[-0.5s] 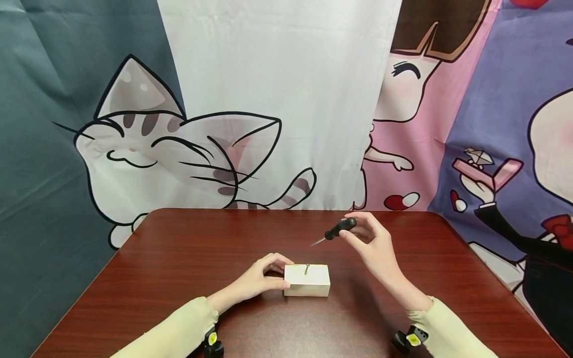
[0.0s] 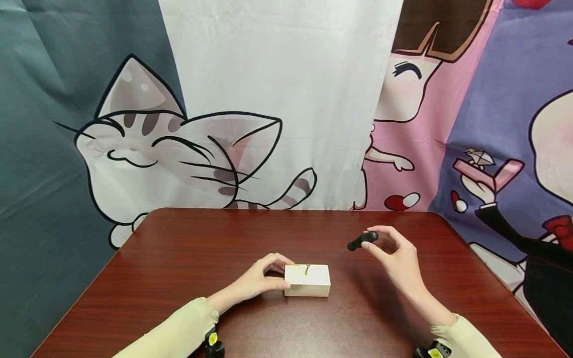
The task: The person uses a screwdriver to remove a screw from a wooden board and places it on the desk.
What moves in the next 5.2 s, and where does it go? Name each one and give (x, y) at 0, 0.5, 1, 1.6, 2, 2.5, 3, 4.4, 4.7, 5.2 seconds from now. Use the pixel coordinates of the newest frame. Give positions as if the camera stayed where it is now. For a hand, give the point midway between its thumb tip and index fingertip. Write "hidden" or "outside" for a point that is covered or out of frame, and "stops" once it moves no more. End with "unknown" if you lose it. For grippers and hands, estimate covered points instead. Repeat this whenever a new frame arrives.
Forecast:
black-handled screwdriver: (357, 244) (368, 253) (368, 264) (368, 274) (366, 280) stops
left hand: (291, 276) (291, 277) (291, 276) (292, 277) (293, 275) (308, 269) stops
right hand: (366, 238) (378, 250) (380, 266) (376, 283) (375, 289) (374, 293) stops

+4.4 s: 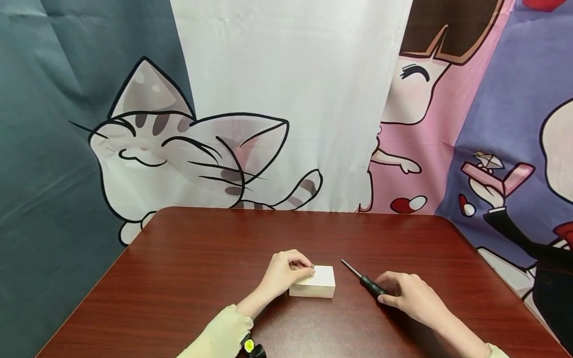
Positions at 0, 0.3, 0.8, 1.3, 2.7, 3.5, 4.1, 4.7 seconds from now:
small metal screw: (313, 268) (313, 268) (314, 269) (314, 270) (306, 263) (274, 261) (258, 264) (244, 270)
left hand: (313, 272) (313, 272) (313, 273) (313, 273) (306, 269) (273, 267) (254, 268) (241, 273)

